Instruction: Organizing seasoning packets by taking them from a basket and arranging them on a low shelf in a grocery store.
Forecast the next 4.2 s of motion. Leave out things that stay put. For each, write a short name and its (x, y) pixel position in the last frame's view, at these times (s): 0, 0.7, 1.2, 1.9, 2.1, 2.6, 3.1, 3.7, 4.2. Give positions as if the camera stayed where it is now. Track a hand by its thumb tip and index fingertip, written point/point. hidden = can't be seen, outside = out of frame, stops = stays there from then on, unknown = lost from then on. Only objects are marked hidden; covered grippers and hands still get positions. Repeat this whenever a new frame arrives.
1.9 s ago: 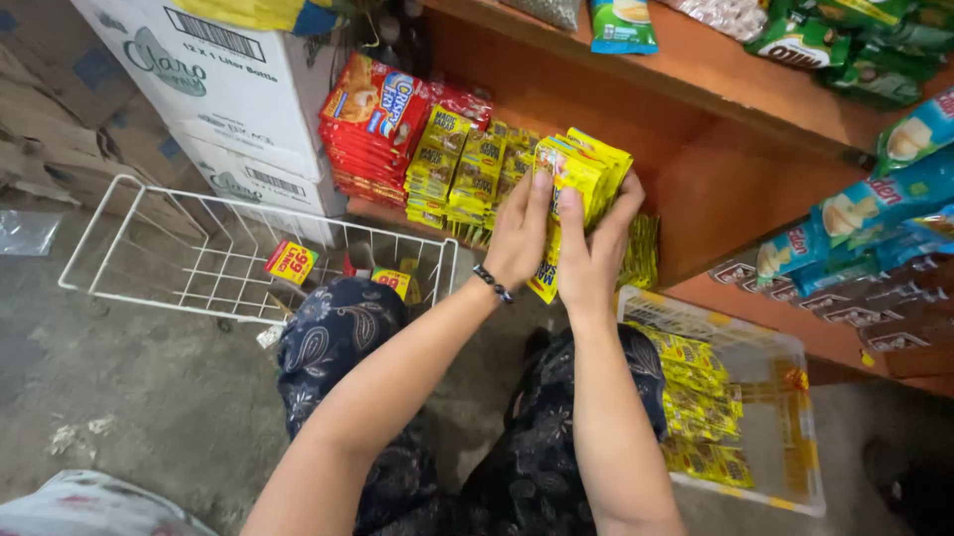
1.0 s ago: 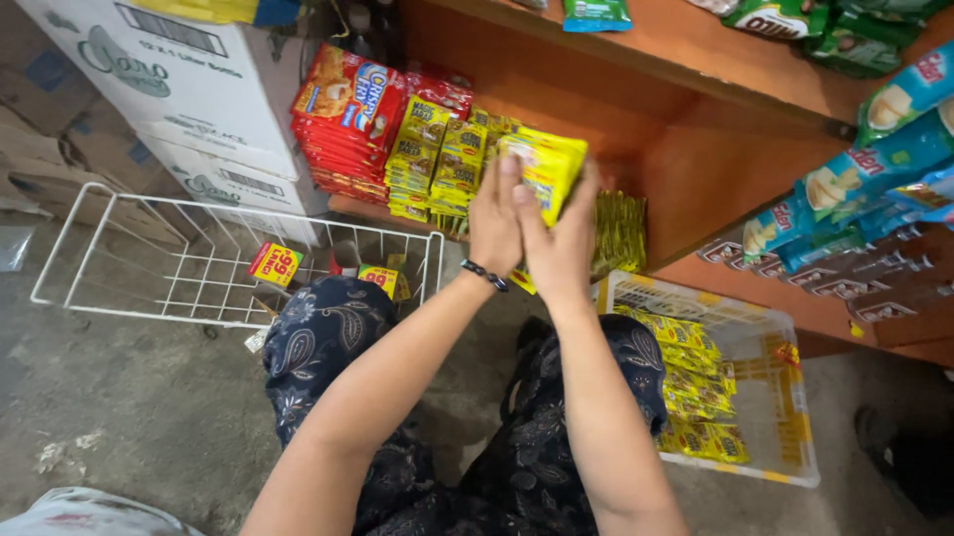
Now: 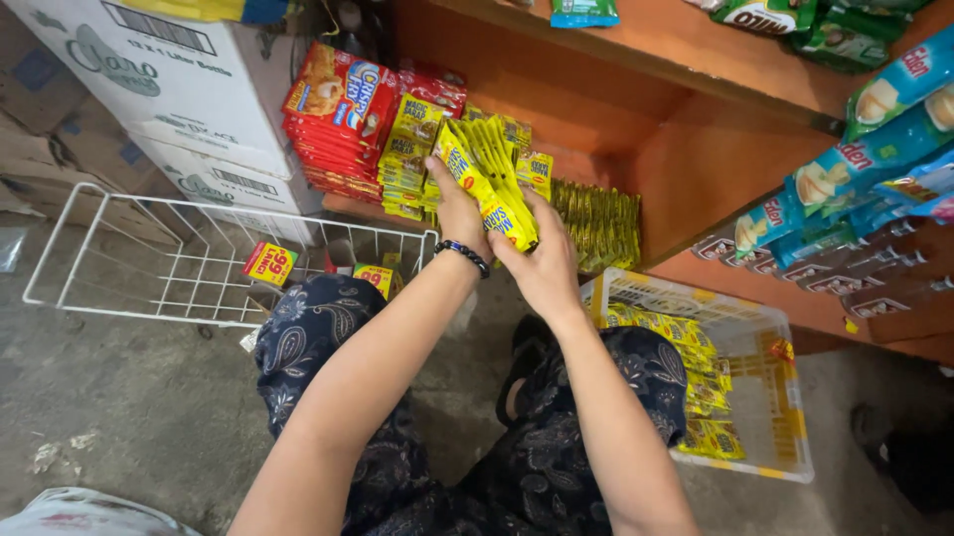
folded bundle of yellow Magic Sarap sachets: (489, 182) (562, 152) (621, 122) (624, 137) (616, 148) (606, 132) (582, 149) (570, 143) (579, 145)
left hand: (427, 161)/(472, 158) (496, 140)/(505, 146) (580, 114)/(574, 122) (591, 128)/(588, 127) (577, 140)/(579, 128) (587, 108)/(588, 94) (582, 100)/(581, 81) (587, 91)/(583, 78) (619, 189)/(626, 176)
right hand: (494, 236)/(523, 190) (608, 173)/(619, 159) (677, 130)/(672, 131) (658, 149)/(663, 142) (649, 154)/(661, 142) (637, 143)/(642, 132) (619, 149)/(614, 149) (601, 146)/(605, 137) (603, 252)/(601, 244)

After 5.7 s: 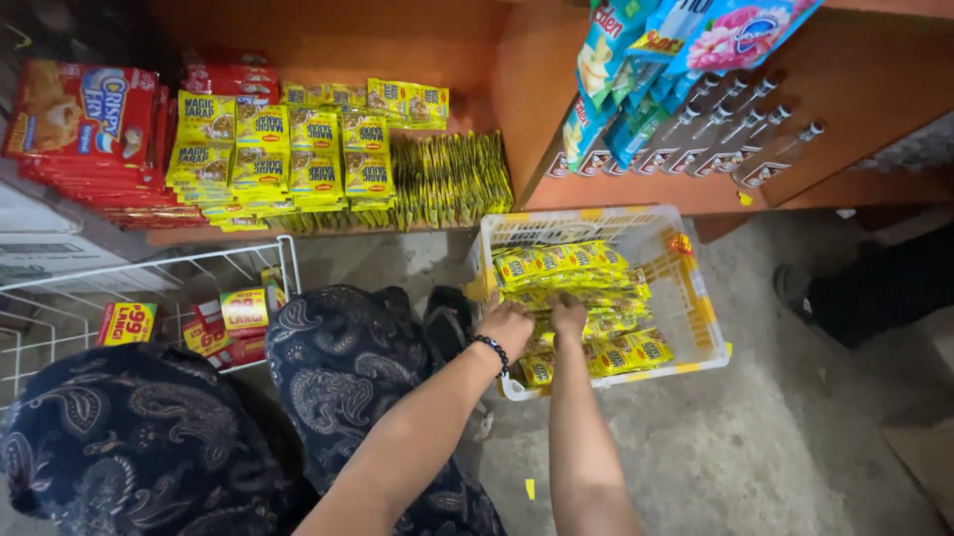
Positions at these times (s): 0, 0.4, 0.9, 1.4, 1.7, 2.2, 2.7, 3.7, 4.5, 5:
long strip of yellow Magic Sarap sachets: (555, 298) (553, 298) (550, 295) (553, 298) (559, 266) (473, 48) outside (202, 215) (198, 212) (255, 192)
left hand: (520, 331)/(524, 323) (520, 331)/(521, 326) (520, 325)/(522, 317) (530, 284)/(526, 270) (520, 246)/(527, 220) (460, 215)/(444, 202) (176, 120)/(208, 129) (55, 113)/(96, 96) outside/(13, 76) (79, 93)/(53, 61)
right hand: (550, 294)/(562, 288) (556, 293)/(570, 288) (551, 291)/(569, 279) (578, 277)/(580, 274) (602, 262)/(607, 248) outside outside (187, 192)/(190, 180) (273, 275)/(258, 256) (346, 238)/(330, 214)

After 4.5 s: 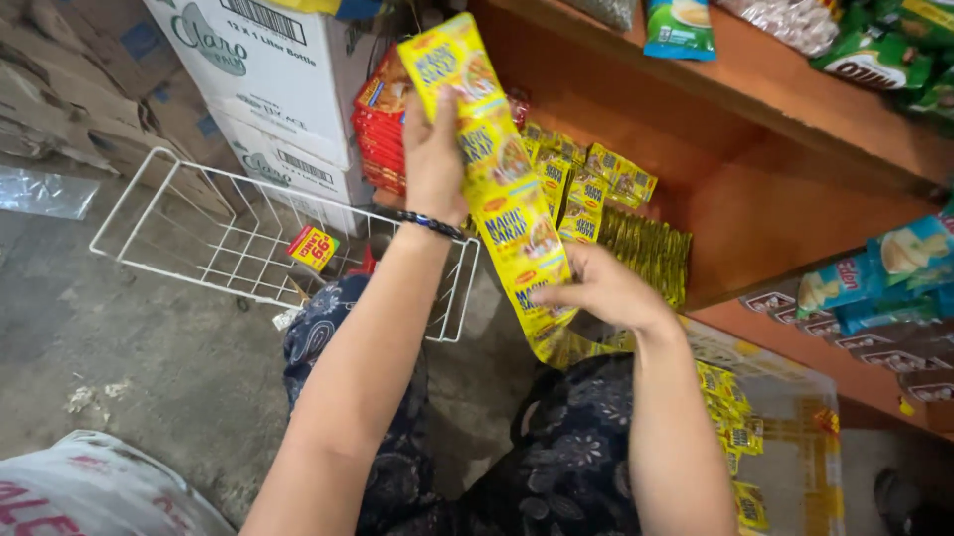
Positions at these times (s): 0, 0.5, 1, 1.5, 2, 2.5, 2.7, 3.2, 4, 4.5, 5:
long strip of yellow Magic Sarap sachets: (510, 223) (563, 229) (600, 209) (612, 217) (613, 221) (619, 222) (618, 215) (620, 205) (478, 177) (388, 158) (440, 174)
left hand: (447, 91)/(454, 78) (492, 108)/(481, 78) (567, 152)/(564, 114) (584, 179)/(589, 149) (589, 190)/(604, 161) (613, 210)/(599, 170) (617, 221)/(593, 177) (611, 216)/(579, 158) (365, 74)/(357, 42) (168, 94)/(162, 65) (370, 93)/(326, 51)
right hand: (535, 297)/(521, 273) (614, 298)/(606, 271) (627, 254)/(653, 206) (656, 219)/(693, 185) (647, 189)/(689, 173) (664, 178)/(688, 185) (658, 177)/(678, 183) (660, 176)/(646, 160) (516, 254)/(525, 215) (508, 280)/(507, 251) (506, 272)/(506, 236)

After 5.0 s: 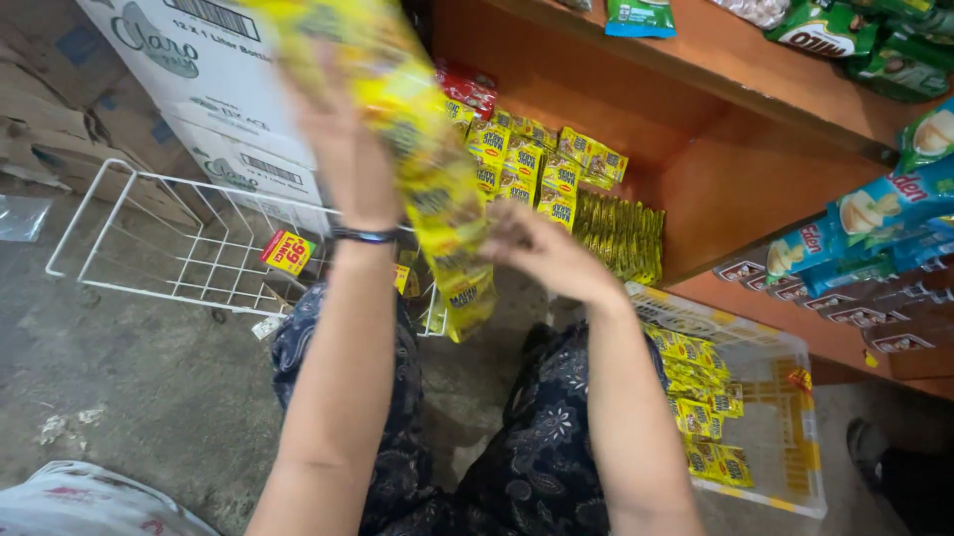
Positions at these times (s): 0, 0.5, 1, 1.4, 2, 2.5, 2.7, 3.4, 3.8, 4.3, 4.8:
long strip of yellow Magic Sarap sachets: (417, 156) (599, 177) (610, 192) (611, 199) (603, 195) (592, 190) (573, 174) (494, 173) (447, 192) (501, 201) (589, 185)
left hand: (340, 75)/(291, 34) (589, 177)/(564, 136) (591, 190)/(574, 150) (605, 208)/(585, 175) (596, 194)/(576, 161) (589, 182)/(571, 146) (568, 165)/(550, 133) (456, 100)/(439, 76) (315, 70)/(310, 51) (419, 83)/(391, 53) (547, 139)/(534, 103)
right hand: (490, 252)/(486, 216) (630, 161)/(620, 142) (653, 160)/(668, 127) (674, 161)/(664, 165) (635, 155)/(638, 143) (618, 165)/(614, 146) (581, 178)/(576, 155) (513, 305)/(504, 289) (556, 354)/(529, 317) (610, 308)/(602, 253) (626, 258)/(647, 190)

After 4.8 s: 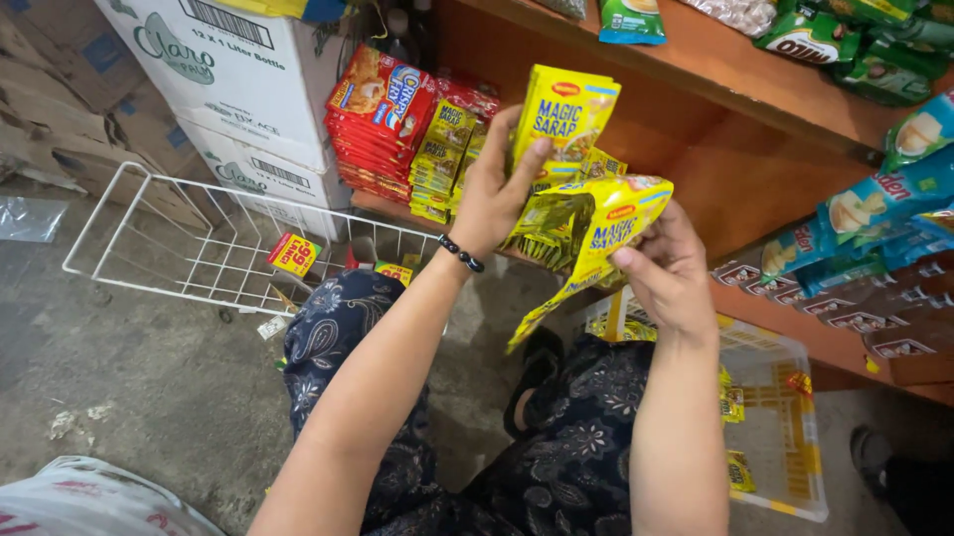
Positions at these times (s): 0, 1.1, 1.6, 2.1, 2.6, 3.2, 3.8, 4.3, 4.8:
long strip of yellow Magic Sarap sachets: (581, 186) (578, 179) (576, 172) (593, 166) (605, 166) (540, 169) (479, 159) (482, 184) (485, 189)
left hand: (542, 143)/(529, 109) (535, 158)/(531, 132) (534, 158)/(532, 132) (569, 177)/(544, 134) (582, 194)/(561, 146) (522, 135)/(507, 112) (416, 98)/(420, 80) (376, 92)/(380, 73) (377, 92)/(377, 73)
right hand: (618, 256)/(636, 191) (594, 174)/(633, 149) (594, 167)/(632, 143) (649, 165)/(661, 129) (647, 154)/(626, 150) (548, 182)/(546, 156) (534, 286)/(525, 262) (578, 308)/(565, 286) (597, 325)/(578, 290)

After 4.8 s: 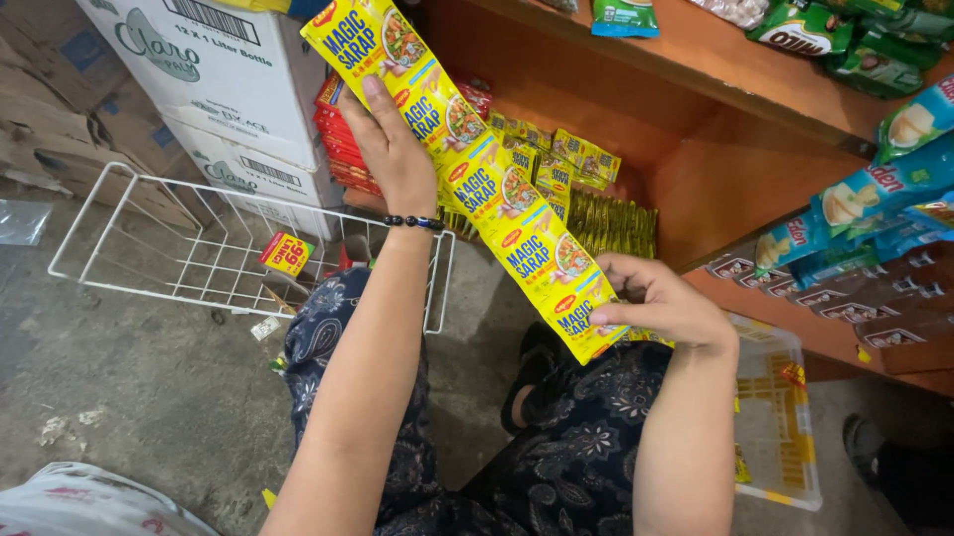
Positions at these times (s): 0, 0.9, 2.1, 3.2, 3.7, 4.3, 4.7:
long strip of yellow Magic Sarap sachets: (481, 185) (556, 171) (589, 189) (574, 189) (576, 186) (534, 164) (549, 165)
left hand: (370, 87)/(370, 67) (507, 126)/(484, 95) (557, 166)/(545, 153) (544, 169)/(535, 159) (535, 153)/(545, 150) (510, 143)/(528, 146) (525, 149)/(524, 149)
right hand: (595, 321)/(575, 285) (640, 241)/(656, 198) (617, 164)/(643, 133) (588, 168)/(625, 127) (579, 168)/(610, 127) (541, 170)/(588, 121) (577, 161)/(607, 134)

